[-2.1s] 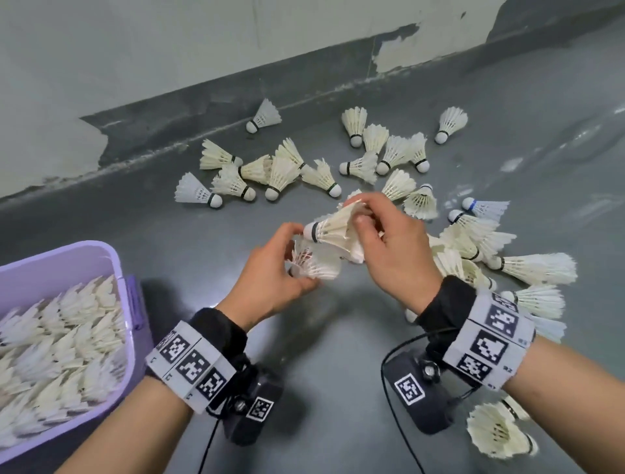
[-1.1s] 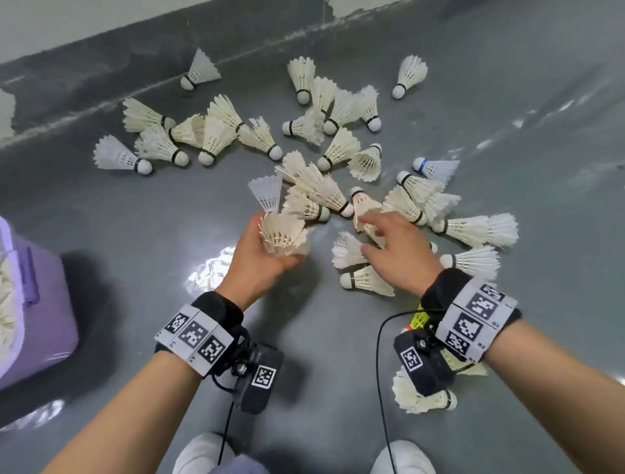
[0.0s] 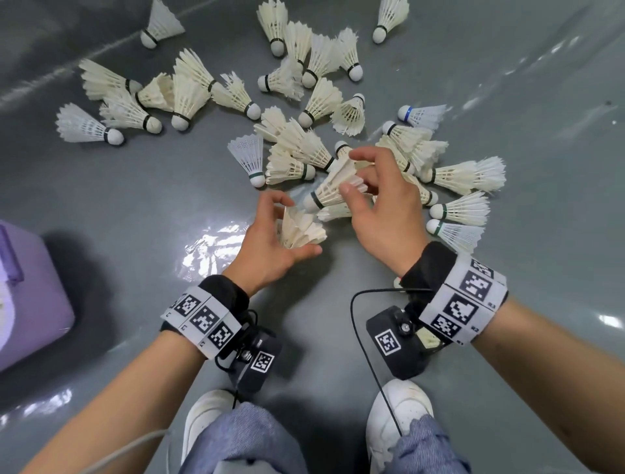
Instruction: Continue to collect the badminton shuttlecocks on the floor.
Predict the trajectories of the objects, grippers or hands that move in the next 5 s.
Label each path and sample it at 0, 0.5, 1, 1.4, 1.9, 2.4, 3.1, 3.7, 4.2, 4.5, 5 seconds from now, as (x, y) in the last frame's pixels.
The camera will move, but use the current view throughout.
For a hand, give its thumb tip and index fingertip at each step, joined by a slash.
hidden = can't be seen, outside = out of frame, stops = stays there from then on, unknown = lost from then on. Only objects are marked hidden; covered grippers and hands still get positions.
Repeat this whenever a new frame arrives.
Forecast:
stack of white and yellow shuttlecocks: (300, 229) (310, 234) (288, 226) (295, 227) (318, 227) (386, 260) (357, 260) (394, 273) (378, 271) (371, 268) (354, 260)
white feather shuttlecock: (334, 211) (334, 211) (330, 198) (326, 164) (326, 202) hidden hidden hidden hidden hidden hidden
yellow shuttlecock: (473, 268) (473, 268) (473, 268) (473, 268) (473, 268) (469, 265) (409, 227) (439, 257) (419, 254) (410, 250) (392, 242)
yellow shuttlecock: (424, 261) (424, 261) (424, 261) (424, 261) (424, 261) (424, 261) (424, 261) (465, 273) (467, 270) (461, 267) (440, 221)
left hand: (320, 247)/(291, 202) (337, 249)/(316, 201) (312, 237)/(285, 197) (326, 238)/(294, 197) (353, 245)/(324, 183) (407, 275)/(399, 229) (377, 274)/(363, 234) (424, 270)/(418, 241) (406, 269)/(398, 239) (397, 265)/(390, 238) (379, 256)/(372, 228)
right hand: (346, 186)/(352, 156) (341, 218)/(318, 205) (344, 230)/(313, 206) (323, 175)/(332, 172) (327, 218)/(325, 223) (441, 258)/(445, 240) (408, 231)/(407, 223) (474, 253)/(474, 246) (450, 267)/(465, 270) (460, 268)/(484, 273) (447, 227)/(458, 201)

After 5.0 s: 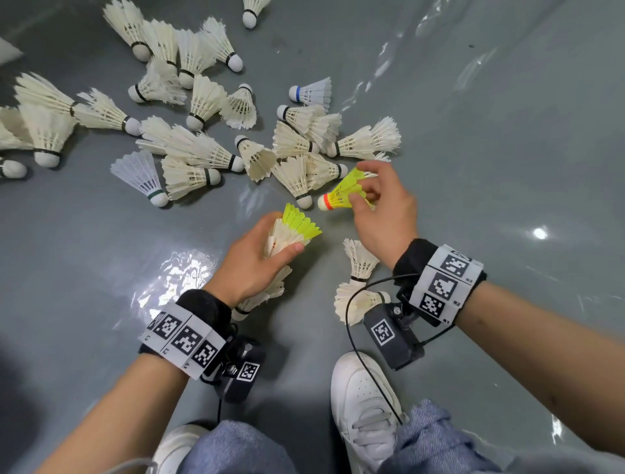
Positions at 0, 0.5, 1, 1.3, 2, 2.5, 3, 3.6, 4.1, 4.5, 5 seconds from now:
stack of white and yellow shuttlecocks: (279, 252) (264, 245) (287, 243) (290, 246) (271, 244) (265, 240) (264, 227) (281, 233) (258, 236) (265, 234) (269, 229)
yellow shuttlecock: (346, 192) (280, 204) (320, 201) (326, 206) hidden hidden hidden hidden hidden hidden hidden
white feather shuttlecock: (360, 261) (360, 261) (360, 261) (362, 252) (297, 185) (277, 183) (295, 182) hidden hidden hidden hidden
white feather shuttlecock: (357, 302) (357, 302) (357, 302) (357, 302) (357, 302) (357, 302) (357, 302) (368, 298) (333, 150) (295, 182) (300, 180)
left hand: (301, 241)/(289, 215) (294, 246)/(268, 197) (305, 241)/(295, 214) (307, 246)/(299, 218) (301, 260)/(267, 204) (286, 241)/(273, 215) (282, 233)/(267, 209) (297, 241)/(285, 215) (274, 245)/(262, 216) (288, 267)/(261, 219) (281, 248)/(277, 222)
right hand: (355, 195)/(357, 168) (302, 204)/(278, 182) (357, 238)/(356, 225) (363, 241)/(368, 243) (313, 185)/(315, 193) (281, 200)/(287, 201) (351, 197)/(366, 185) (359, 271)/(349, 269) (357, 156)/(343, 140) (321, 187)/(308, 180) (335, 191)/(315, 195)

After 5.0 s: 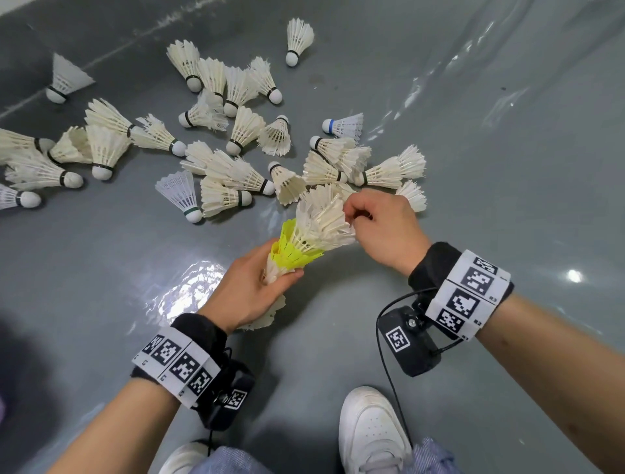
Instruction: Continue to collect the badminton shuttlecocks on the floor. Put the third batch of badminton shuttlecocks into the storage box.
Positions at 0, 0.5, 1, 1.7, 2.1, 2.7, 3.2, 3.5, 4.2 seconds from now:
stack of white and yellow shuttlecocks: (293, 252) (285, 230) (288, 236) (242, 236) (23, 277) outside outside outside outside
white plastic shuttlecock with dark band: (402, 250) (402, 250) (390, 236) (209, 139) (12, 219) outside hidden hidden hidden
left hand: (303, 272)/(301, 247) (293, 253)/(287, 235) (299, 258)/(294, 232) (247, 260)/(231, 225) (0, 332)/outside outside outside outside outside
right hand: (360, 221)/(340, 224) (390, 224)/(414, 215) (395, 237)/(398, 227) (290, 177)/(278, 156) (7, 244)/(6, 184) outside outside outside outside

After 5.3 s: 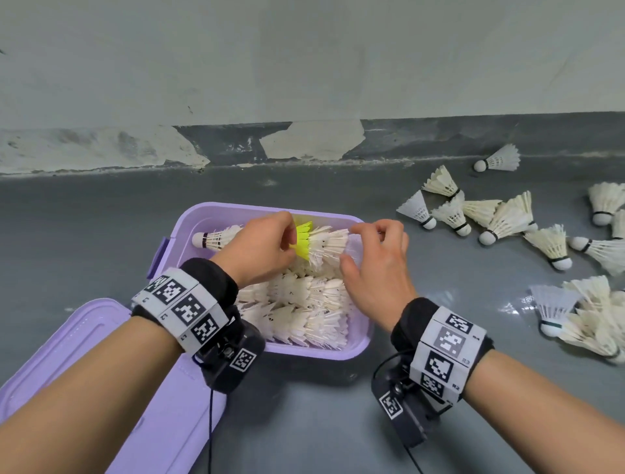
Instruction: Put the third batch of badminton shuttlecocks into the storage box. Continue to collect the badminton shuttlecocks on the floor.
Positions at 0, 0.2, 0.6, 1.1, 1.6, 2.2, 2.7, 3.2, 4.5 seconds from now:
stack of white and yellow shuttlecocks: (283, 242) (266, 234) (266, 234) (266, 234) hidden hidden hidden hidden hidden
left hand: (290, 247)/(291, 242) (338, 245)/(338, 243) (479, 268)/(481, 270) outside outside outside outside outside outside
right hand: (347, 253)/(353, 230) (379, 255)/(384, 234) (585, 302)/(586, 281) outside outside outside outside outside outside

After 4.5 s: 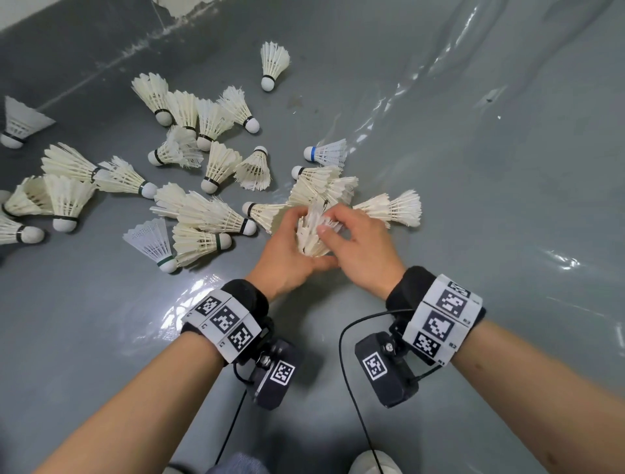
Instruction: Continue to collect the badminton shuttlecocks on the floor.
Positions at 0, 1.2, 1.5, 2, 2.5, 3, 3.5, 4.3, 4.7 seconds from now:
stack of white shuttlecocks: (314, 233) (302, 240) (299, 246) (270, 252) (204, 251) (229, 254) (211, 261) (80, 248) (112, 242)
nested white feather shuttlecocks: (391, 209) (352, 195) (331, 201) hidden hidden hidden hidden hidden hidden
white feather shuttlecock: (264, 214) (264, 214) (264, 214) (264, 214) (253, 213) (244, 210) hidden hidden hidden
left hand: (345, 262)/(318, 214) (324, 250)/(302, 226) (326, 253)/(299, 212) (296, 253)/(284, 228) (222, 251)/(205, 228) (257, 261)/(235, 230) (233, 244)/(219, 212) (87, 219)/(61, 203) (120, 210)/(88, 197)
right hand: (322, 224)/(318, 223) (356, 200)/(364, 173) (334, 220)/(338, 169) (275, 231)/(272, 200) (264, 215)/(256, 206) (257, 215)/(249, 193) (222, 198)/(212, 200) (207, 223)/(140, 186) (205, 229)/(171, 196)

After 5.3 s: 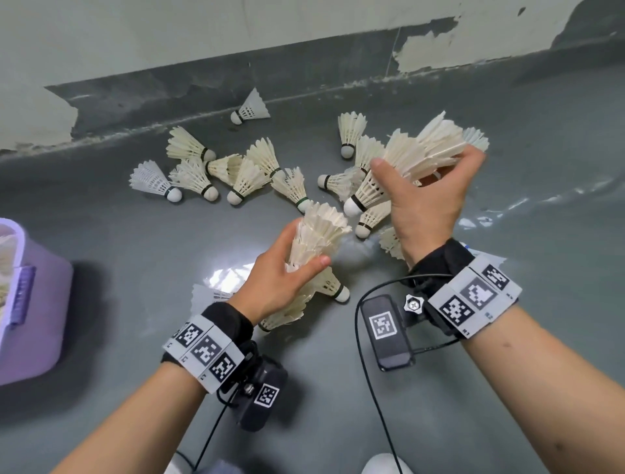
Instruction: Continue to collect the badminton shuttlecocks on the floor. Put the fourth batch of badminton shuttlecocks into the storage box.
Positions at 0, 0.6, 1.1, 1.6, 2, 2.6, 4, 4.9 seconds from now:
stack of white shuttlecocks: (308, 256) (317, 244) (275, 227) outside outside outside outside outside
nested white feather shuttlecocks: (408, 161) (362, 197) hidden hidden hidden hidden hidden hidden
white plastic shuttlecock with green band: (207, 298) (207, 298) (207, 298) (207, 298) hidden hidden hidden (220, 299)
left hand: (330, 255)/(314, 219) (327, 267)/(316, 230) (284, 249)/(268, 205) outside outside outside outside (218, 310)/(219, 250)
right hand: (378, 161)/(441, 151) (362, 162)/(362, 192) (353, 161)/(330, 164) (50, 234)/(59, 242) outside outside outside (300, 288)/(283, 251)

